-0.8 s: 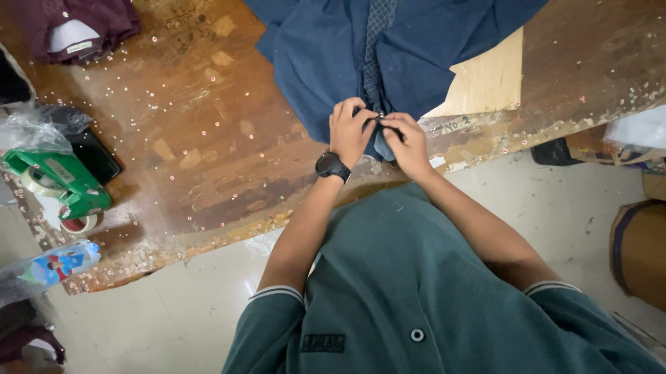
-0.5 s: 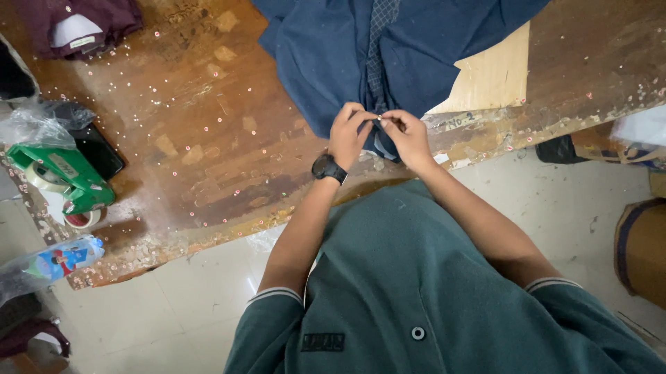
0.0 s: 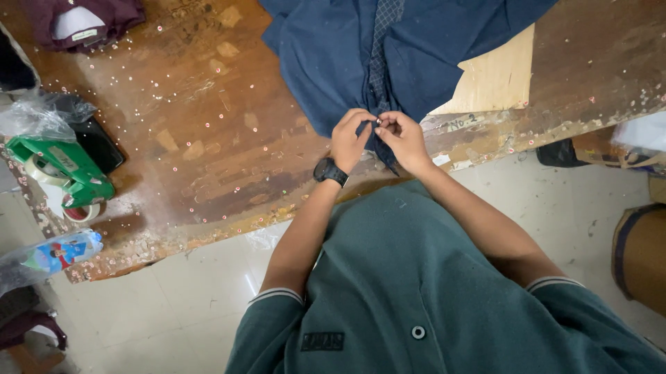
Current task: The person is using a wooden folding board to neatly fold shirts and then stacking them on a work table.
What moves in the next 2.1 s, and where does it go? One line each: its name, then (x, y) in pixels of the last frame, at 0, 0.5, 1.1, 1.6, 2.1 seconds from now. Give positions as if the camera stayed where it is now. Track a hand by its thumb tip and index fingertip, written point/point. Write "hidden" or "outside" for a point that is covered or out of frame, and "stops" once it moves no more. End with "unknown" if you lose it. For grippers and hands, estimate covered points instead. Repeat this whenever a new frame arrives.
navy blue shirt with patterned placket: (387, 52) (387, 48) (382, 41) (381, 31) (373, 58)
left hand: (369, 121)/(375, 119) (366, 134)/(360, 118) (320, 69)/(314, 62) (323, 59)/(320, 52) (301, 125)/(306, 109)
right hand: (378, 129)/(382, 118) (386, 123)/(375, 114) (372, 70)/(368, 64) (335, 44)/(333, 32) (322, 114)/(313, 103)

